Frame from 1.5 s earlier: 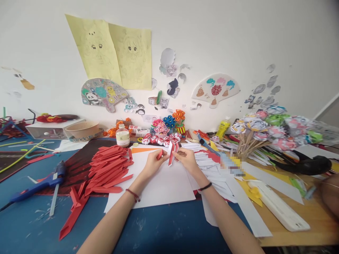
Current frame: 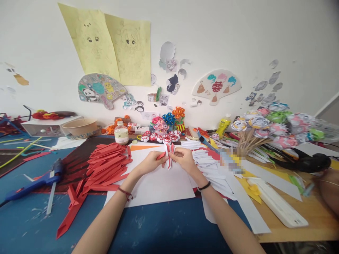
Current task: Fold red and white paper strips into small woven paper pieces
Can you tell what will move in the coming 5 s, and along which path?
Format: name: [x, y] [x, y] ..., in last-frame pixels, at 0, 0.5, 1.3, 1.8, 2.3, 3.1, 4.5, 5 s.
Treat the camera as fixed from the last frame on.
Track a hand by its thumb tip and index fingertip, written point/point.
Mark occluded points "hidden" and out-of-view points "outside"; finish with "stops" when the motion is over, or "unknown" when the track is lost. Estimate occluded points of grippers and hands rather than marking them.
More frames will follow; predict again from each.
left hand: [169, 157]/[163, 167] [170, 157]/[163, 168] [165, 149]/[163, 155] [166, 148]/[165, 152] [169, 153]/[168, 155] [167, 152]/[166, 156] [168, 151]/[166, 156] [167, 153]/[168, 156]

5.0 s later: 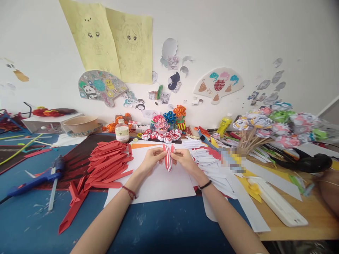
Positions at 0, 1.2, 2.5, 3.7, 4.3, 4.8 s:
left hand: [169, 151]/[170, 154] [170, 153]/[169, 156] [167, 156]/[164, 159] [169, 159]/[165, 164] stops
right hand: [171, 153]/[173, 160] [171, 153]/[175, 163] [166, 159]/[171, 160] [170, 157]/[175, 162] stops

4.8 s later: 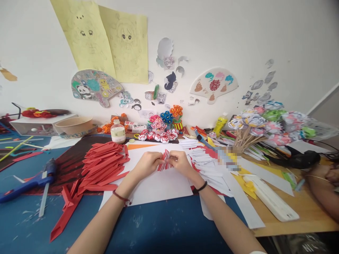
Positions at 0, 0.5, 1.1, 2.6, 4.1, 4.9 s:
left hand: [163, 159]/[159, 165] [165, 160]/[159, 164] [167, 159]/[158, 164] [164, 163]/[159, 166] [168, 160]/[168, 160] [168, 158]/[169, 160]
right hand: [167, 160]/[173, 163] [169, 160]/[174, 164] [165, 159]/[171, 163] [165, 166]/[168, 168] [166, 168]/[162, 164] [167, 171]/[160, 172]

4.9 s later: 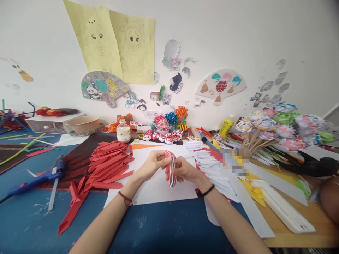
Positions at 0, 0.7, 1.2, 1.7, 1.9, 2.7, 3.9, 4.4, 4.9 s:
bundle of folded red and white paper strips: [171, 167] [170, 162] [169, 158] [169, 157] stops
left hand: [173, 158]/[174, 161] [173, 157]/[172, 161] [176, 161]/[170, 160] [173, 160]/[170, 161] [174, 160]/[170, 160] [171, 158]/[167, 160] [172, 157]/[170, 157] [171, 158]/[170, 155] [172, 155]/[170, 153]
right hand: [171, 172]/[164, 173] [168, 170]/[168, 170] [169, 167]/[169, 169] [170, 164]/[169, 160] [173, 162]/[171, 161] [171, 160]/[172, 165] [171, 160]/[170, 164] [171, 161]/[169, 166] [168, 160]/[168, 158]

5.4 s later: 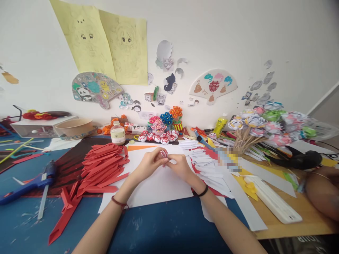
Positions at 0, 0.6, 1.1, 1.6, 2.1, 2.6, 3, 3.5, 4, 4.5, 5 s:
bundle of folded red and white paper strips: [164, 156] [161, 159] [161, 158] [161, 164] [162, 164] [161, 160] [163, 164] [166, 167] [166, 163] [162, 154] [162, 154]
left hand: [168, 159]/[167, 155] [166, 157]/[164, 156] [166, 157]/[164, 155] [163, 155]/[162, 160] [163, 156]/[163, 160] [164, 155]/[157, 161] [167, 157]/[163, 159] [166, 160]/[171, 163] [166, 155]/[169, 155] [166, 153]/[160, 161] [164, 153]/[161, 160]
right hand: [164, 160]/[165, 165] [160, 165]/[159, 164] [161, 166]/[161, 168] [164, 167]/[157, 170] [164, 171]/[158, 171] [160, 165]/[159, 162] [163, 165]/[160, 171] [166, 169]/[164, 174] [165, 166]/[165, 171] [165, 159]/[166, 165] [166, 159]/[167, 164]

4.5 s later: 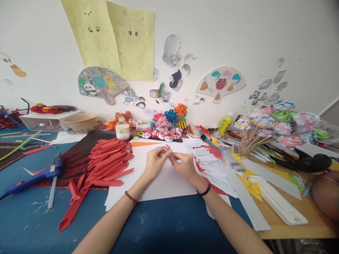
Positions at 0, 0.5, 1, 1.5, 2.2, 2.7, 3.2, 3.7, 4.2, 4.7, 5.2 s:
bundle of folded red and white paper strips: [168, 152] [168, 151] [167, 152] [170, 160] [168, 160] [170, 161] [172, 165] [175, 176] [178, 179] [167, 157] [167, 154]
left hand: [172, 151]/[165, 159] [170, 150]/[167, 157] [171, 152]/[170, 157] [173, 156]/[170, 158] [171, 152]/[166, 159] [174, 157]/[173, 153] [176, 161]/[173, 168] [170, 177]/[181, 171] [176, 175]/[182, 171] [167, 149]/[166, 148] [167, 149]/[166, 148]
right hand: [170, 156]/[171, 162] [171, 156]/[172, 161] [170, 157]/[171, 161] [169, 162]/[168, 166] [167, 169]/[165, 163] [172, 169]/[167, 167] [174, 175]/[170, 172] [181, 188]/[173, 188] [184, 187]/[176, 190] [171, 156]/[163, 157] [166, 159]/[164, 158]

